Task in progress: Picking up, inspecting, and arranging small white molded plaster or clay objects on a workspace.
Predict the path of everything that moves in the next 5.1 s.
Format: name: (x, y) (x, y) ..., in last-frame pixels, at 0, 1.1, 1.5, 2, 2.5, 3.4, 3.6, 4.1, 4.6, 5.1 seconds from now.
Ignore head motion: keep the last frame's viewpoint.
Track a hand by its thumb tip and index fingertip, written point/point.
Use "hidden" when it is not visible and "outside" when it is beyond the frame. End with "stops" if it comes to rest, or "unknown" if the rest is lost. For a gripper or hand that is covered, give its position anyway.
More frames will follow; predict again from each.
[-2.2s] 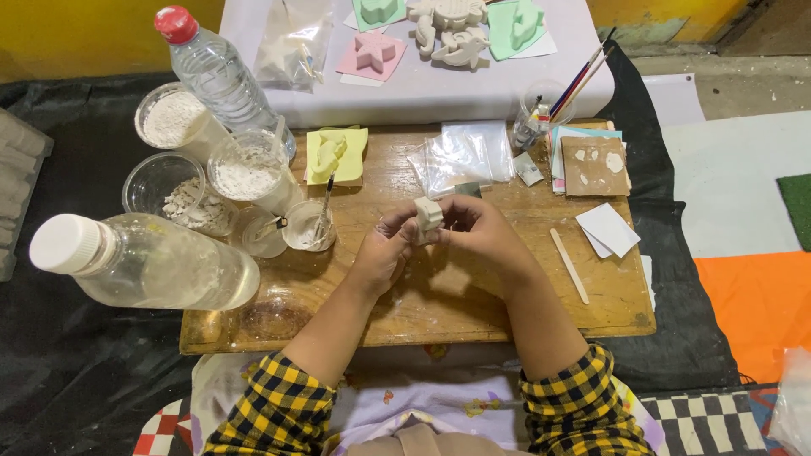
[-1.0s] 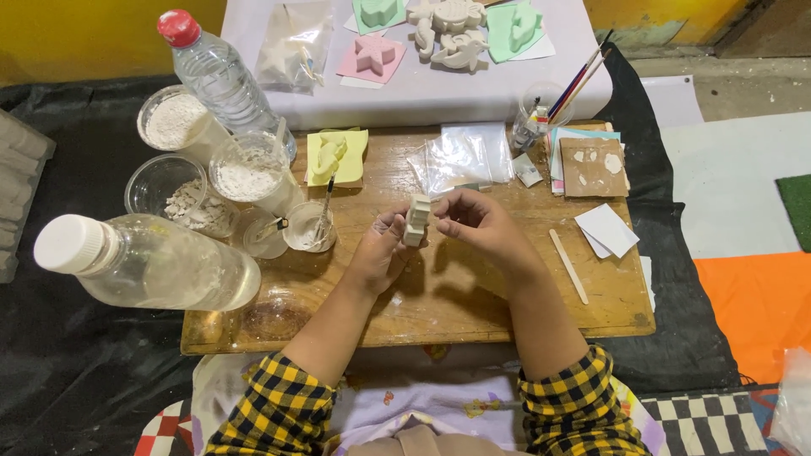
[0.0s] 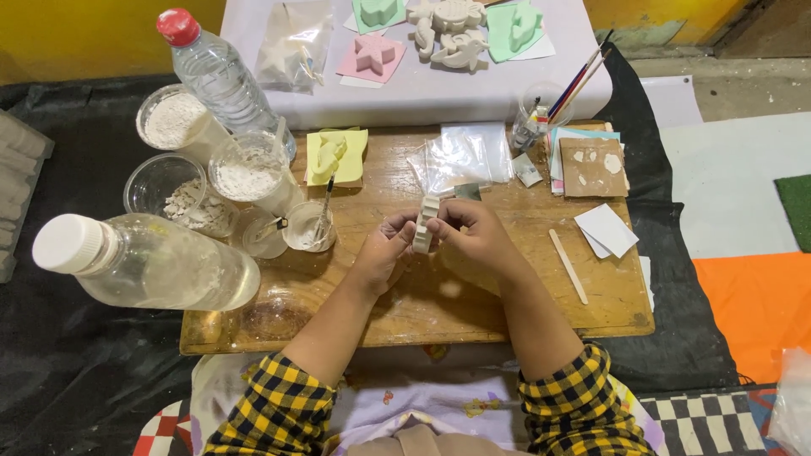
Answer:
white plaster seahorse: (426, 223) (403, 210) (409, 215) (421, 222) (428, 226) (432, 229) (431, 231) (410, 223) (406, 211) (400, 201)
left hand: (411, 223)/(425, 217) (387, 206)/(411, 208) (389, 213)/(411, 215) (404, 221)/(419, 218) (414, 228)/(425, 225) (419, 229)/(433, 226) (418, 230)/(432, 227) (400, 209)/(416, 220) (390, 210)/(412, 207) (396, 211)/(406, 196)
right hand: (426, 218)/(435, 234) (435, 257)/(399, 241) (445, 219)/(438, 218) (464, 188)/(460, 208) (436, 211)/(441, 205) (448, 201)/(450, 201) (438, 208)/(438, 204) (425, 236)/(405, 197) (417, 240)/(408, 240) (411, 230)/(411, 226)

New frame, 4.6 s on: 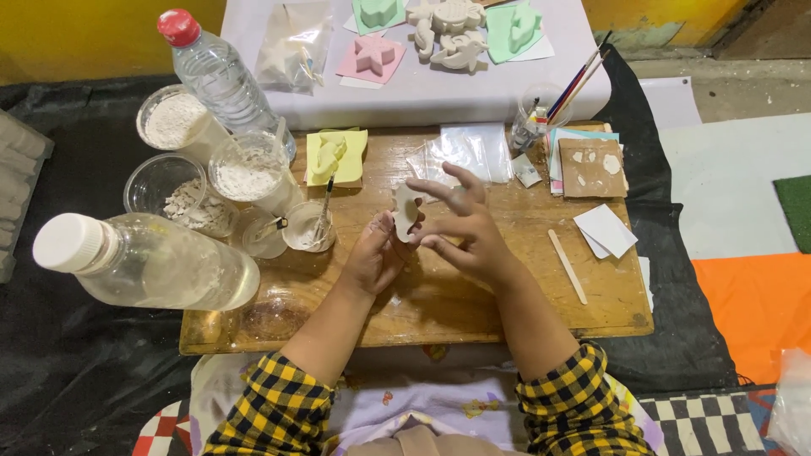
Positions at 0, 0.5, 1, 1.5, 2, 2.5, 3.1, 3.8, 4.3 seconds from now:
white plaster seahorse: (405, 212) (399, 202) (399, 207) (400, 208) (401, 204) (418, 195) (397, 206) (396, 205) (408, 217)
left hand: (389, 211)/(411, 208) (395, 212)/(406, 197) (406, 218)/(402, 202) (388, 210)/(405, 192) (400, 216)/(405, 200) (423, 224)/(417, 210) (392, 210)/(396, 204) (390, 211)/(393, 204) (404, 219)/(408, 212)
right hand: (417, 241)/(408, 241) (411, 231)/(411, 228) (415, 220)/(420, 221) (413, 228)/(417, 223) (413, 226)/(412, 208) (435, 201)/(442, 184) (421, 211)/(425, 205) (414, 226)/(418, 220) (426, 213)/(429, 228)

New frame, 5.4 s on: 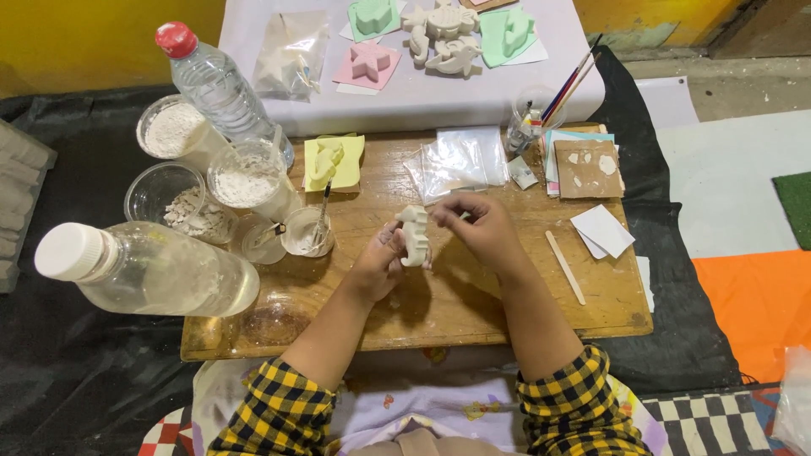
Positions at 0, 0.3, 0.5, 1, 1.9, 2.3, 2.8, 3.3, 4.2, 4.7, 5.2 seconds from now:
white plaster seahorse: (413, 236) (430, 244) (429, 243) (429, 232) (438, 178) outside (445, 22) (444, 28) (445, 23) stops
white plaster seahorse: (418, 42) (418, 42) (418, 42) (418, 42) (418, 42) (418, 42) (418, 42) (418, 42) (398, 18) (461, 106) (471, 155)
left hand: (403, 230)/(420, 223) (428, 246)/(433, 229) (425, 242)/(431, 226) (425, 234)/(432, 223) (429, 238)/(418, 226) (433, 254)/(423, 258) (440, 258)/(429, 268) (431, 251)/(428, 246) (427, 249)/(427, 241) (424, 247)/(431, 233) (434, 185)/(413, 172)
right hand: (431, 214)/(434, 214) (430, 227)/(435, 224) (431, 223)/(433, 223) (457, 198)/(437, 212) (448, 184)/(432, 166) (439, 3)/outside (436, 10)/(446, 5) (436, 15)/(445, 8) (393, 43)/(396, 5) (462, 104)/(464, 73) (471, 152)/(475, 127)

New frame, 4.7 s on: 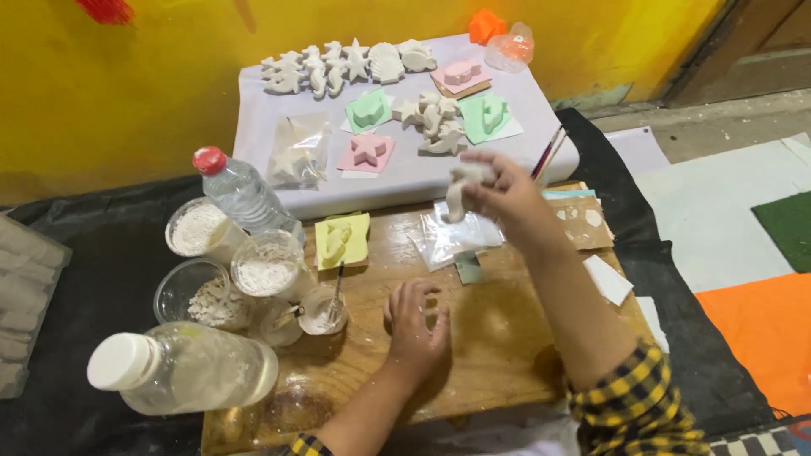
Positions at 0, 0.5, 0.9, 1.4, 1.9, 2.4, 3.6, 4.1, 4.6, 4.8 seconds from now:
white plaster seahorse: (461, 190) (474, 228) (477, 222) (486, 230) (473, 245) (486, 238) (503, 231) (491, 232) (489, 238) (482, 242)
clear plastic bag: (444, 238) (436, 238) (434, 234) (431, 240) (431, 240) (433, 256) (435, 268) stops
left hand: (437, 315)/(443, 301) (441, 253)/(420, 242) (421, 240)/(418, 244) (405, 245)/(388, 237) (422, 242)/(396, 227) (436, 247)/(419, 256) (444, 254)/(437, 258) (456, 259)/(439, 267) (451, 256)/(437, 261) (447, 255)/(435, 260)
right hand: (463, 190)/(461, 161) (474, 227)/(475, 204) (473, 230)/(481, 205) (486, 232)/(491, 207) (477, 246)/(475, 220) (500, 243)/(507, 219) (523, 234)/(529, 208) (503, 237)/(505, 209) (488, 245)/(506, 219) (483, 249)/(499, 225)

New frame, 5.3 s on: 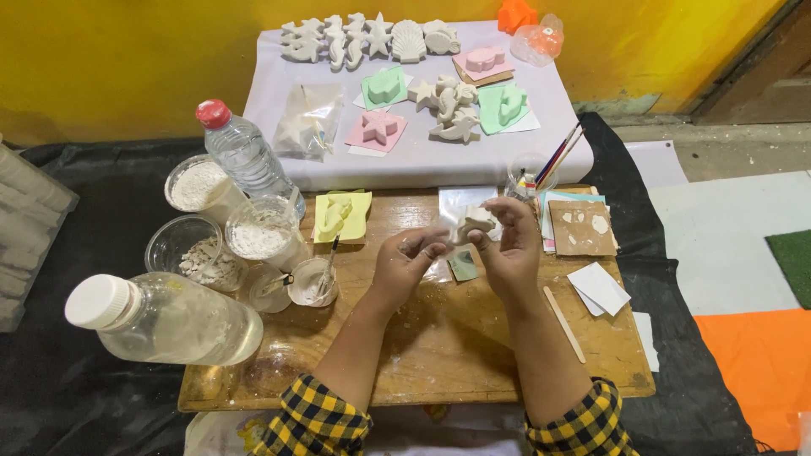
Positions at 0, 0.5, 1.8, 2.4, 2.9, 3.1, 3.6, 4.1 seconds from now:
white plaster seahorse: (475, 224) (436, 241) (450, 246) (429, 253) (422, 262) (432, 250) (418, 238) (403, 227)
clear plastic bag: (437, 260) (439, 264) (460, 285) (439, 280) (425, 268) (441, 231) (416, 206) (401, 193)
left hand: (448, 244)/(448, 233) (423, 224)/(439, 239) (447, 233)/(454, 228) (404, 220)/(419, 223) (370, 215)/(387, 213) (447, 241)/(438, 225) (420, 222)/(433, 207) (415, 225)/(407, 206)
right hand: (471, 230)/(491, 204) (431, 254)/(444, 212) (476, 216)/(473, 222) (449, 220)/(454, 201) (410, 273)/(413, 250) (447, 225)/(453, 222) (447, 231)/(457, 213) (568, 188)/(565, 181)

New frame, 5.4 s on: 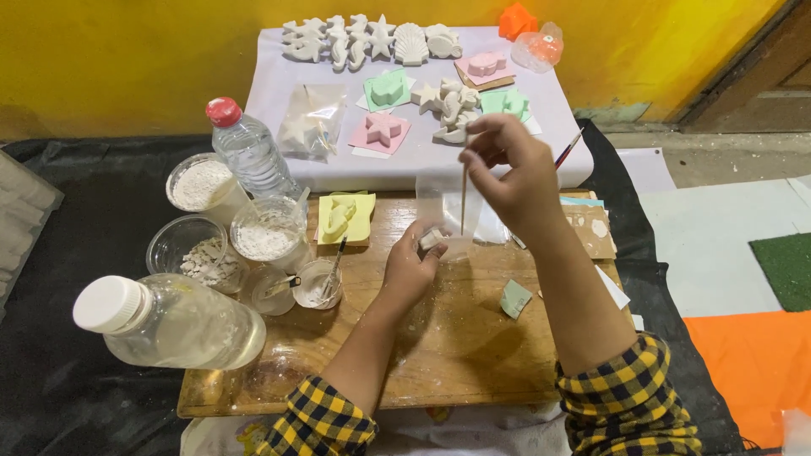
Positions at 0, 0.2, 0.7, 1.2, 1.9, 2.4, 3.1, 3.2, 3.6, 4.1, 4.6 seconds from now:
white plaster seahorse: (432, 238) (430, 238) (426, 237) (424, 255) (444, 261) stops
clear plastic bag: (446, 213) (443, 213) (443, 209) (438, 222) (437, 224) (438, 226) (441, 228) stops
thin wooden paintbrush: (464, 196) (463, 196) (436, 228) (436, 239) (458, 231) (454, 233) (452, 234) (452, 233) (451, 233) (454, 233) (455, 240)
small paint tube: hidden hidden hidden hidden hidden (538, 183) (458, 181) (445, 185) (445, 180) (469, 179) (471, 175)
left hand: (445, 253)/(442, 231) (448, 246)/(442, 225) (449, 244)/(441, 220) (424, 227)/(436, 224) (418, 223)/(438, 219) (418, 223)/(437, 221) (424, 224)/(437, 218) (425, 223)/(439, 218) (423, 222)/(438, 217) (424, 223)/(438, 216) (433, 229)/(441, 225)
right hand: (462, 155)/(469, 130) (462, 171)/(453, 148) (465, 194)/(481, 164) (459, 205)/(468, 203) (558, 183)/(553, 185) (544, 185)/(545, 181) (459, 185)/(463, 174) (454, 184)/(451, 174) (446, 183)/(448, 172) (470, 181)/(469, 170) (473, 172)/(468, 163)

